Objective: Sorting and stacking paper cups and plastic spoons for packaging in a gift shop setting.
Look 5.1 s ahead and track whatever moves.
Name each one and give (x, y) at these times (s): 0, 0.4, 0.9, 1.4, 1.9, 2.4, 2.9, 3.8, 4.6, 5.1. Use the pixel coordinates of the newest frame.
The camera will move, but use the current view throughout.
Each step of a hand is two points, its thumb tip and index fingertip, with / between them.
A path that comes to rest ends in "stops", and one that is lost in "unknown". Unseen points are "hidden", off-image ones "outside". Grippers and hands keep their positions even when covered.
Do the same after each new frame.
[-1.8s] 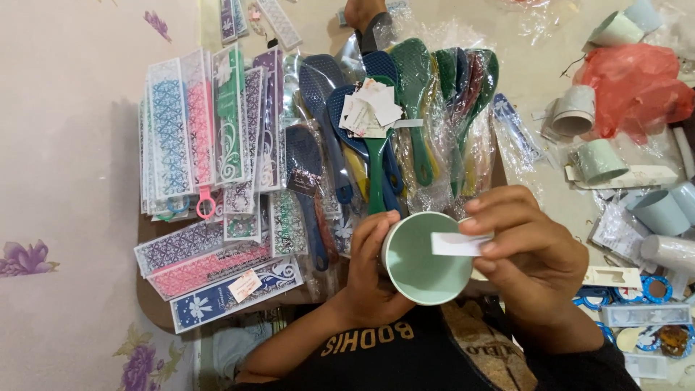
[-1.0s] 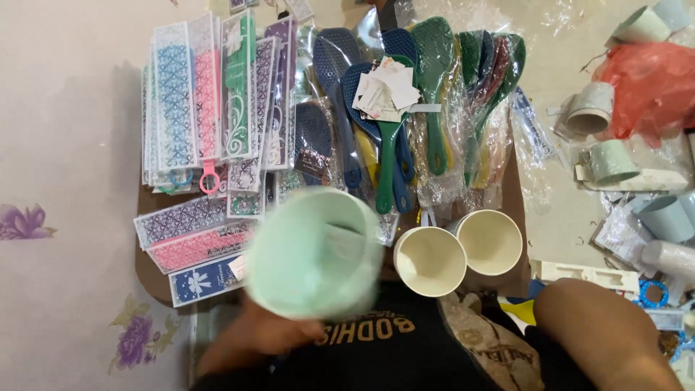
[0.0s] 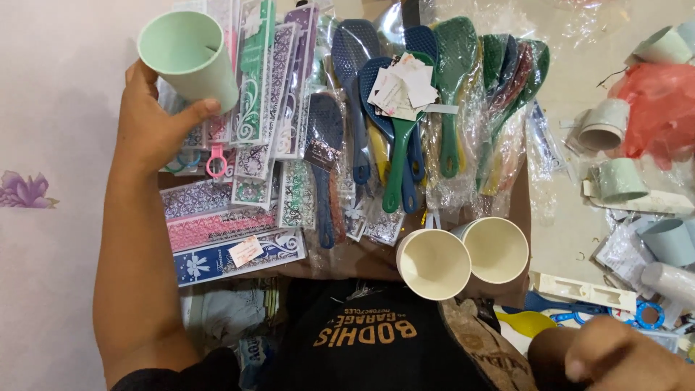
mint green cup: (190, 61) (185, 80) (197, 98) stops
cream cup: (433, 263) (433, 263) (433, 263) (437, 268) (445, 281) (392, 256) (371, 236) (360, 225) (416, 264) (220, 177)
small paper card: (211, 50) (214, 70) hidden hidden hidden hidden hidden hidden hidden hidden
small paper card: hidden hidden hidden hidden hidden hidden (395, 111) (401, 171) (409, 255) (308, 175)
left hand: (215, 110)/(171, 51) (199, 129)/(163, 50) (186, 148)/(97, 61) (438, 325)/(448, 240) (443, 325)/(431, 221) (388, 302)/(364, 190) (333, 226)/(373, 182) (317, 223)/(370, 192) (399, 300)/(409, 209) (208, 204)/(181, 102)

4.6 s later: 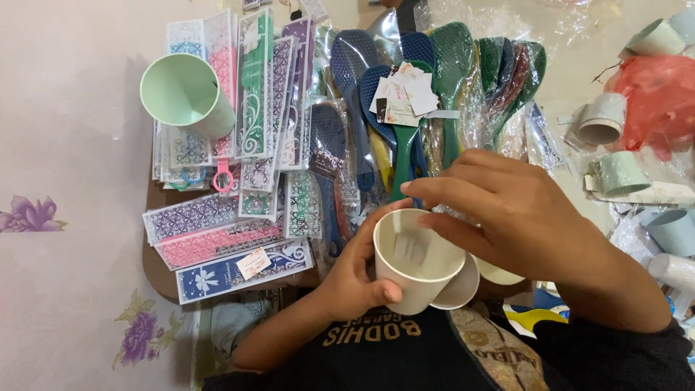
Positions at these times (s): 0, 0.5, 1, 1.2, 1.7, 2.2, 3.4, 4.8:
cream cup: (417, 258) (213, 179) (126, 59) (133, 55) (154, 62) (162, 72) (164, 87) (168, 84)
pale pink cup: (460, 287) (460, 287) (460, 287) (460, 287) (460, 287) (460, 287) (460, 287) (413, 246)
small paper card: (409, 250) (304, 174) (185, 87) (133, 49) (154, 73) (166, 84) hidden hidden
left hand: (400, 295)/(407, 204) (204, 207)/(173, 105) (148, 64)/(36, 5) (169, 68)/(41, 6) (203, 88)/(89, 27) (210, 104)/(94, 39) (220, 124)/(100, 59) (422, 286)/(399, 201)
right hand: (430, 222)/(413, 194) (480, 215)/(473, 178) (507, 226)/(508, 190) (517, 232)/(519, 195) (520, 236)/(525, 203) (515, 237)/(518, 202) (508, 241)/(504, 212) (447, 83)/(435, 75)

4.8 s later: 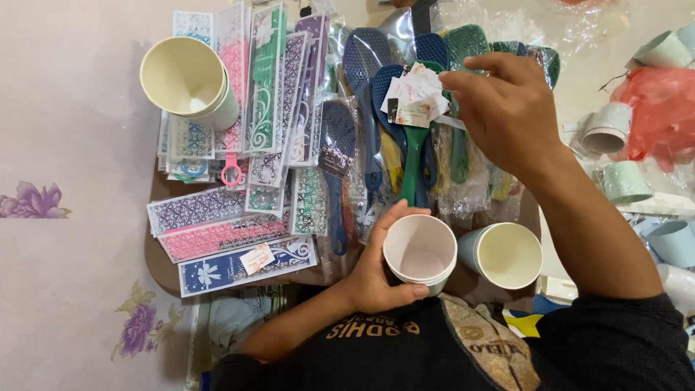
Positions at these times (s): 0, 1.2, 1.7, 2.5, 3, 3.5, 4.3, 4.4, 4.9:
pale pink cup: (419, 251) (422, 279) (434, 292) (473, 264) (433, 261) (432, 257) (137, 54) (151, 50) (164, 83)
pale pink cup: hidden hidden hidden (421, 265) hidden hidden (442, 250) stops
small paper card: hidden hidden hidden hidden (457, 283) (433, 231) (133, 39) (149, 41) hidden
left hand: (426, 291)/(406, 205) (419, 315)/(419, 230) (431, 341)/(438, 245) (445, 304)/(433, 231) (425, 302)/(405, 221) (425, 306)/(412, 210) (183, 81)/(40, 22) (195, 86)/(85, 24) (219, 138)/(101, 73)
right hand: (459, 90)/(447, 82) (436, 327)/(426, 318) (446, 342)/(442, 340) (478, 326)/(480, 324) (483, 291)/(481, 290) (435, 230)/(443, 202) (461, 241)/(461, 218) (464, 239)/(465, 214) (463, 154)/(468, 140)

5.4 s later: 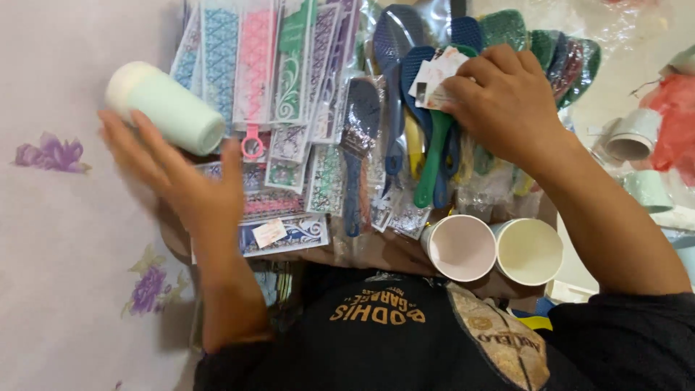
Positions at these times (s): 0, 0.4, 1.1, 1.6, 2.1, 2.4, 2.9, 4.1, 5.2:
mint green cup: (179, 113) (173, 120) (256, 72) (245, 84) (252, 94) stops
cream cup: (135, 87) (154, 81) (245, 49) (232, 73) (240, 81) stops
pale pink cup: (122, 83) (147, 72) (235, 13) (208, 39) (222, 53) stops
pale pink cup: (460, 248) (460, 248) (460, 248) (460, 248) (460, 248) (460, 248) (456, 259) (466, 298) (395, 215)
small paper card: hidden hidden hidden (445, 105) (452, 106) (442, 145) (463, 252) (480, 270) (402, 210)
left hand: (239, 146)/(160, 115) (206, 144)/(133, 94) (260, 100)/(202, 21) (244, 109)/(182, 31) (241, 117)/(136, 52) (443, 288)/(434, 201) (455, 303)/(452, 212) (457, 331)/(464, 251) (359, 226)/(351, 138)
right hand: (450, 102)/(454, 84) (453, 104)/(456, 84) (455, 106)/(455, 86) (456, 107)/(457, 86) (461, 111)/(465, 93) (457, 148)/(465, 140) (498, 264)/(471, 238) (491, 292)/(491, 285) (535, 254)/(553, 244)

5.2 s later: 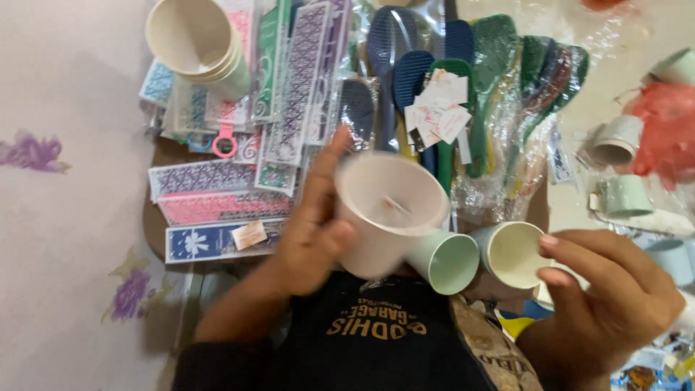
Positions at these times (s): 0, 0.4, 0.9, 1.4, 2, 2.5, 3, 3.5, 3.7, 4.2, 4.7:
pale pink cup: (389, 212) (156, 30) (191, 31) (197, 33) stops
mint green cup: (445, 261) (445, 261) (445, 261) (445, 261) (445, 261) (445, 261) (448, 258) (432, 232) (438, 236) (319, 211) (178, 9)
small paper card: (395, 206) (307, 124) (207, 30) (217, 35) (217, 35) (217, 35) (217, 35) (217, 35) (217, 35) (217, 35) hidden
small paper card: hidden hidden hidden hidden hidden hidden (448, 130) (463, 170) (440, 216) (335, 198) (190, 13)
left hand: (351, 223)/(343, 132) (149, 29)/outside (209, 63)/(145, 1) (174, 91)/(99, 14) outside/(476, 386) (459, 317)/(476, 244) (445, 310)/(435, 200) (442, 286)/(412, 181) (449, 289)/(409, 174) (329, 276)/(310, 145) (234, 61)/outside
right hand: (527, 251)/(544, 241) (524, 257)/(537, 244) (522, 259)/(533, 246) (516, 261)/(523, 246) (506, 259)/(506, 240) (508, 182)/(499, 171) (453, 140)/(452, 107) (486, 165)/(477, 147) (465, 217)/(450, 194) (565, 231)/(578, 190) (608, 233)/(628, 192)

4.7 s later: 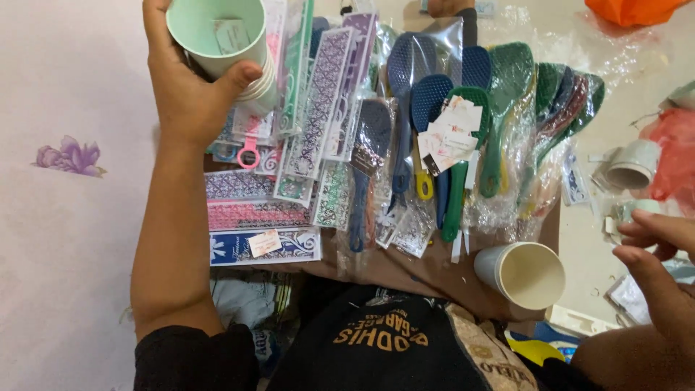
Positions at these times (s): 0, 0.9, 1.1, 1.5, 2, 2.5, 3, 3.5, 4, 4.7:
mint green cup: (219, 33) (252, 49) stops
light blue cup: (486, 266) (497, 265) (476, 285) (447, 288) (428, 254) (448, 273) (460, 287) (440, 255) (196, 31) (230, 35)
cream cup: (531, 275) (539, 281) (530, 302) (557, 299) (522, 284) stops
small paper card: (230, 36) (261, 50) (261, 50) (261, 50) (261, 50) (261, 50) (261, 50) (261, 50) hidden hidden
small paper card: hidden hidden hidden hidden hidden (471, 146) (452, 191) (431, 243) (208, 10) (239, 47)
left hand: (263, 77)/outside (230, 205)/(130, 116) (420, 338)/(440, 235) (443, 332)/(455, 223) (428, 303)/(418, 207) (437, 317)/(444, 231) (449, 331)/(455, 245) (439, 310)/(430, 209) (237, 74)/outside (266, 62)/outside
right hand: (622, 253)/(642, 213) (542, 265)/(540, 254) (521, 281)/(508, 258) (577, 279)/(579, 265) (512, 199)/(513, 171) (474, 153)/(482, 133) (466, 279)/(461, 262) (504, 250)/(501, 219) (544, 268)/(545, 236) (546, 275)/(546, 240)

